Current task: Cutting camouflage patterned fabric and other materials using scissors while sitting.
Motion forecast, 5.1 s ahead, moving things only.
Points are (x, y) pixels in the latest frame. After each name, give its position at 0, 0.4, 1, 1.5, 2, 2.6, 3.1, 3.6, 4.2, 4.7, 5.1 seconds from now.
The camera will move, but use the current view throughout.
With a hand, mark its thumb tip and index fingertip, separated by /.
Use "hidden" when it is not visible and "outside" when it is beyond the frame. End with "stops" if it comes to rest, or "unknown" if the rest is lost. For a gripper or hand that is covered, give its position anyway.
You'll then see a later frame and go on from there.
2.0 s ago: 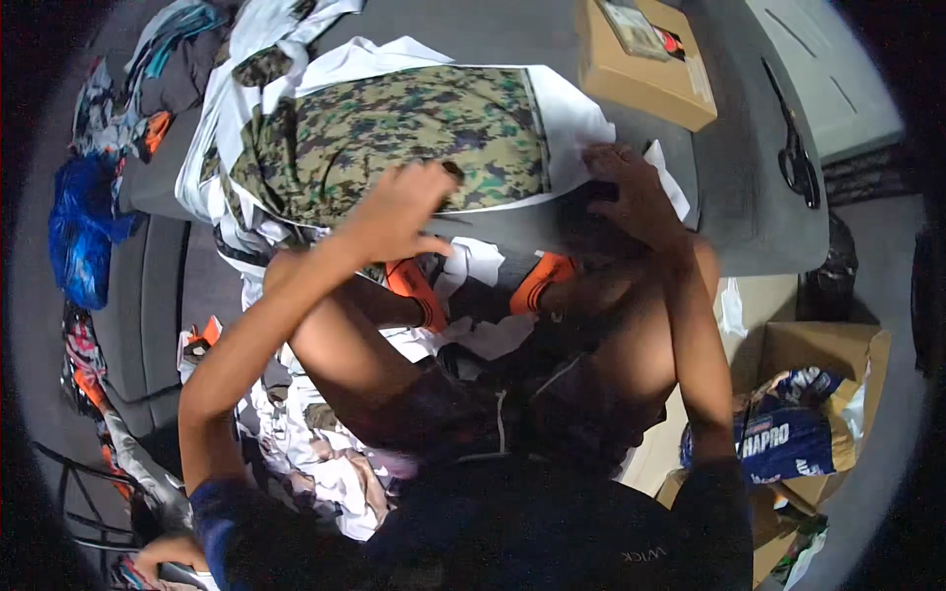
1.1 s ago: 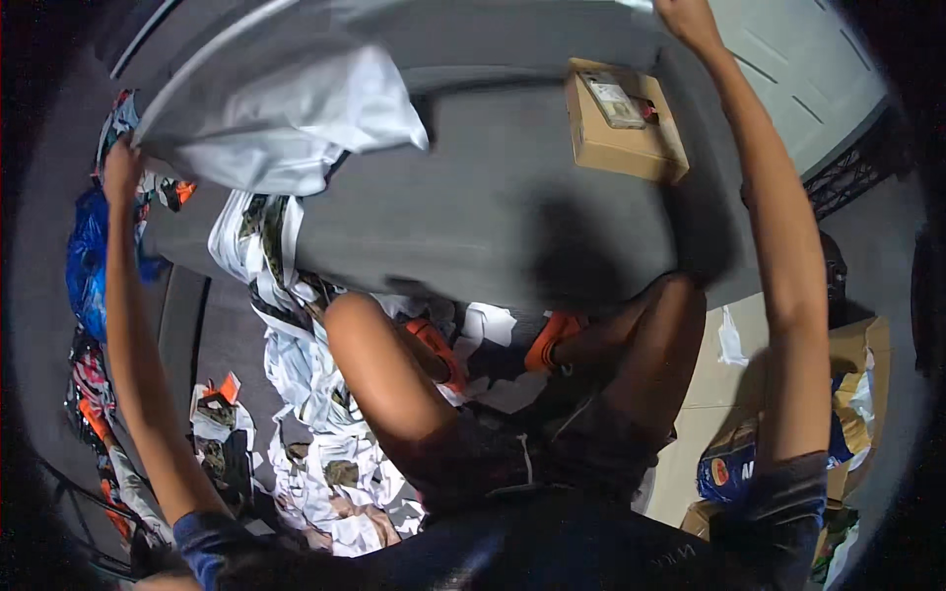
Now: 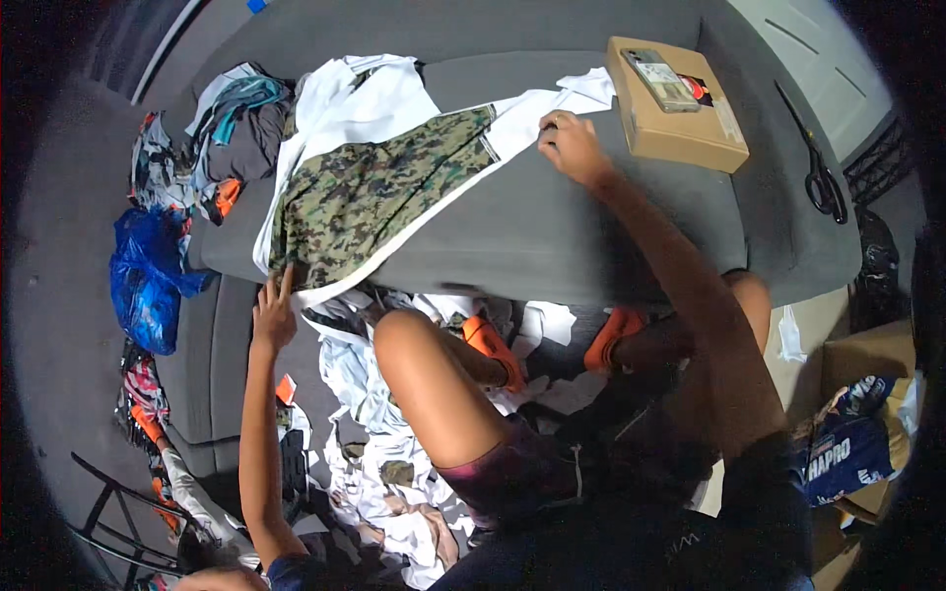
camouflage fabric with white border: (370, 192) (384, 193) (430, 197) (427, 205) (404, 197) (404, 204) (406, 198) (398, 209) (406, 210) (409, 199) (411, 203)
large black scissors: (816, 163) (816, 163) (816, 163) (816, 163) (816, 163) (817, 166) (824, 207) (616, 292) (590, 265) stops
left hand: (281, 313)/(287, 268) (466, 231)/(469, 182) (465, 148)/(458, 128) (453, 150)/(432, 123) (480, 225)/(450, 165) (612, 162)/(594, 124) (593, 149)/(591, 122) (517, 189)/(528, 162) (531, 188)/(544, 161) (540, 206)/(561, 183) (539, 207)/(561, 184)
right hand: (543, 150)/(534, 132) (529, 179)/(530, 150) (529, 126)/(534, 108) (559, 160)/(555, 129) (829, 159)/(832, 142) (819, 195)/(831, 188) (830, 253)/(827, 262) (630, 320)/(616, 340) (586, 291)/(593, 320) (574, 298)/(602, 328) (574, 296)/(603, 326)

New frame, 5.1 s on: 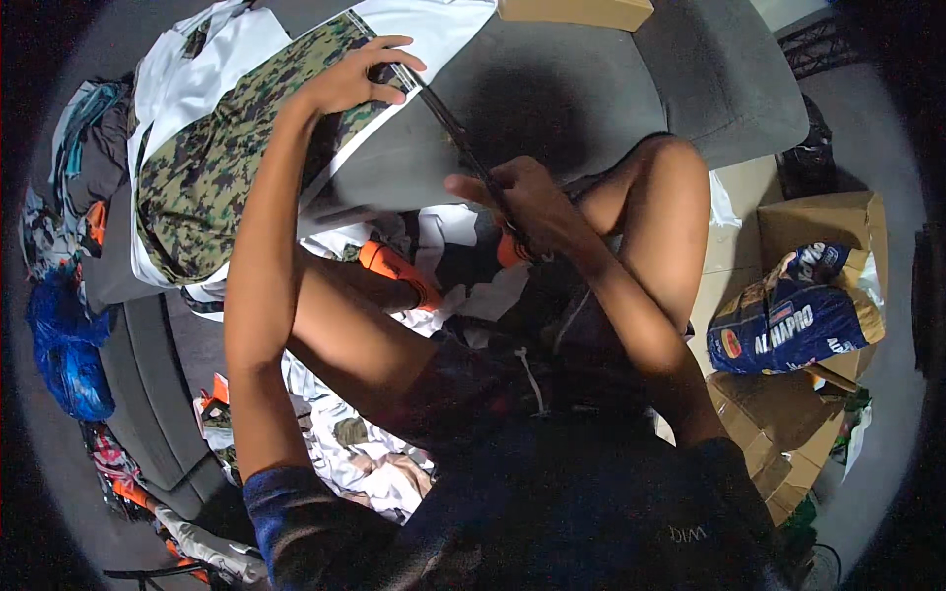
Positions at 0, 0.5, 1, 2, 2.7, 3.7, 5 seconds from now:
large black scissors: (466, 148) (463, 149) (463, 146) (451, 127) (452, 131) (440, 113) (420, 88)
left hand: (398, 101)/(420, 69) (398, 99)/(422, 67) (396, 100)/(422, 66) (384, 83)/(389, 35) (398, 100)/(406, 45) (389, 86)/(401, 37) unknown
right hand: (454, 190)/(502, 218) (453, 193)/(501, 220) (458, 194)/(504, 218) (448, 175)/(496, 203) (443, 176)/(494, 206) (429, 142)/(480, 178) (412, 111)/(465, 146)

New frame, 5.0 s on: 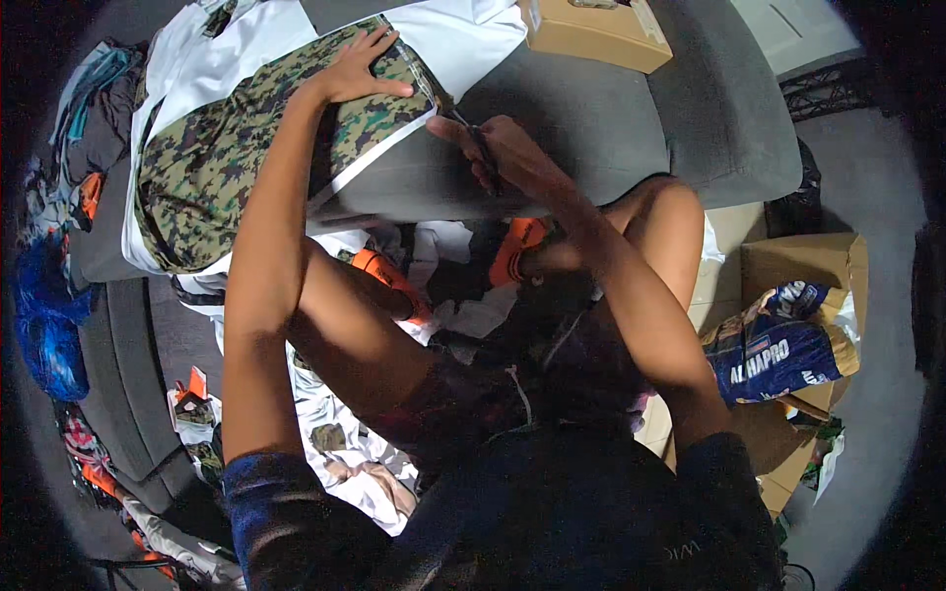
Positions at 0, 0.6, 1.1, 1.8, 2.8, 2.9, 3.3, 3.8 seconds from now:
large black scissors: (446, 106) (450, 107) (432, 88) (438, 94) (428, 75) (429, 74) (429, 76) (430, 83)
right hand: (439, 129)/(483, 169) (448, 137)/(487, 171) (427, 114)/(469, 145) (431, 121)/(471, 159) (420, 84)/(459, 127) (419, 87)/(458, 126) (423, 90)/(458, 133) (417, 92)/(462, 134)

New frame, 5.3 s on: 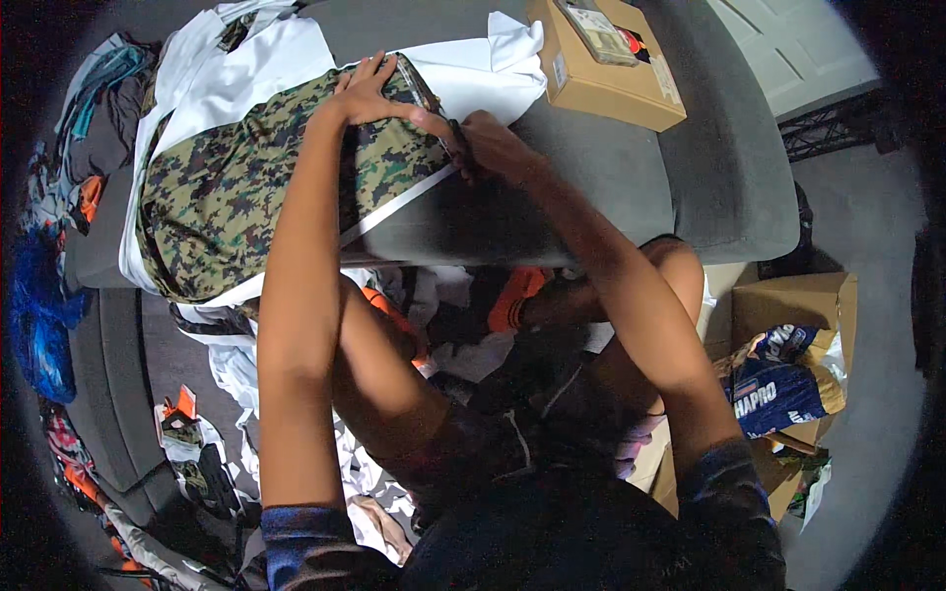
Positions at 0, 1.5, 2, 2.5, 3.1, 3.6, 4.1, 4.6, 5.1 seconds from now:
camouflage fabric with white border: hidden (283, 180) (277, 180) (271, 184) (425, 196) (425, 196) (425, 196) (457, 250) (334, 210)
large black scissors: (432, 106) (429, 98) (429, 96) (437, 111) (567, 137) (572, 145) (561, 137) (552, 116) hidden
white fabric offcut: hidden hidden hidden (484, 73) (498, 80) (313, 207) hidden hidden hidden
right hand: (449, 141)/(460, 161) (423, 120)/(449, 147) (418, 111)/(442, 142) (439, 136)/(464, 154) (560, 181)/(590, 190) (574, 188)/(597, 188) (566, 189)/(594, 187) (547, 151)/(581, 144) (447, 96)/(477, 79)

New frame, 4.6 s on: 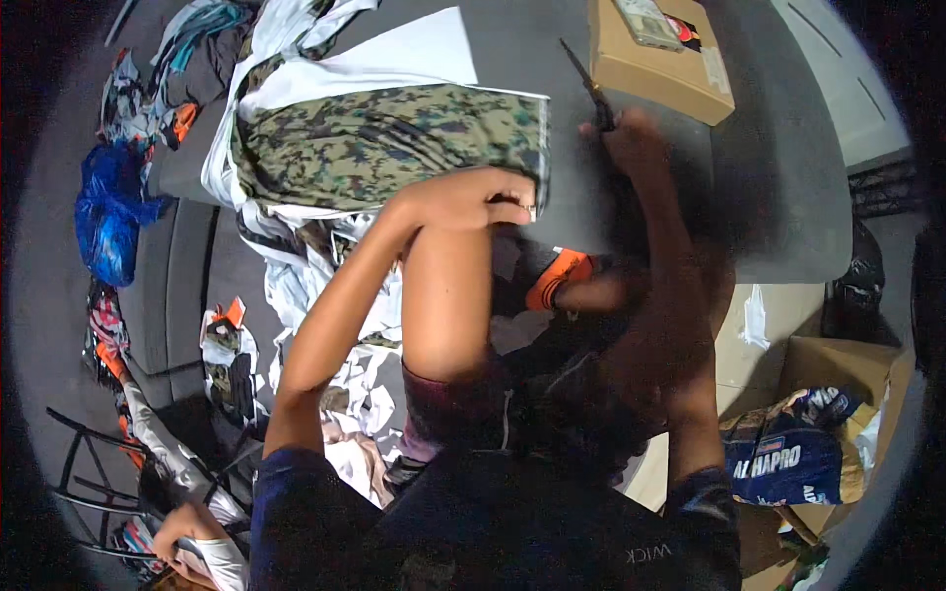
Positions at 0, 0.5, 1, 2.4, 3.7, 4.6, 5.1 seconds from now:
camouflage fabric with white border: (387, 145) (386, 155) (388, 94) (397, 98) (430, 110) (418, 116) (417, 121)
large black scissors: (596, 95) hidden hidden (576, 258) (578, 227) stops
left hand: (521, 215)/(520, 216) (235, 156)/(220, 156) (218, 46)/(213, 50) (499, 141)/(506, 130) (510, 159)/(525, 142) stops
right hand: (587, 127)/(626, 127) (494, 67)/(526, 55) (524, 18)/(532, 16) (587, 312)/(573, 297) (606, 278)/(591, 290) (584, 292)/(581, 287) (604, 292)/(590, 294)

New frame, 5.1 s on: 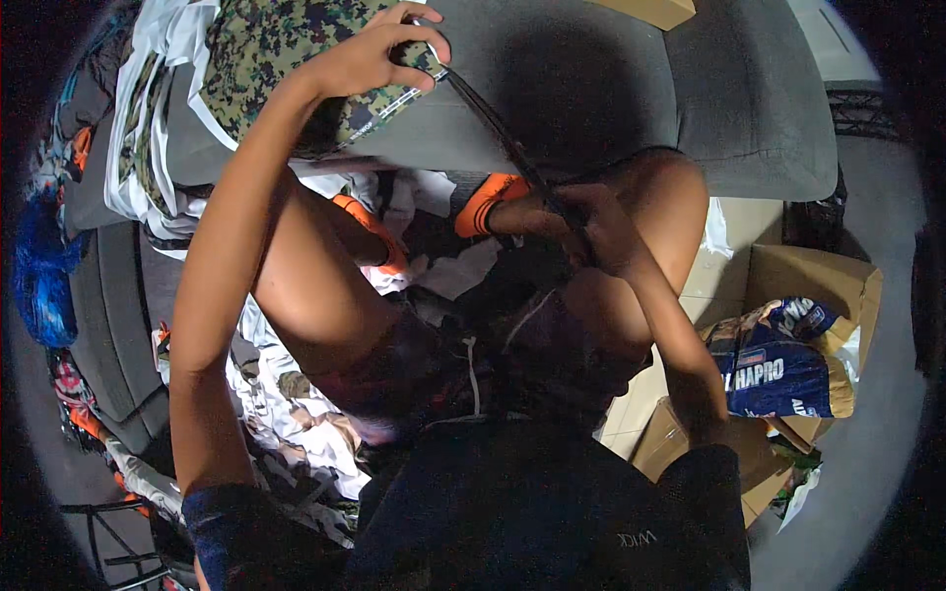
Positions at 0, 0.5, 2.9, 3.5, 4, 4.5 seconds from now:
large black scissors: (517, 154) (509, 145) (496, 151) (496, 153) (500, 155) (491, 137)
right hand: (560, 222)/(544, 226) (549, 213)/(537, 225) (495, 220)/(506, 231) (493, 219)/(506, 226) (496, 211)/(506, 234) (503, 205)/(502, 213)

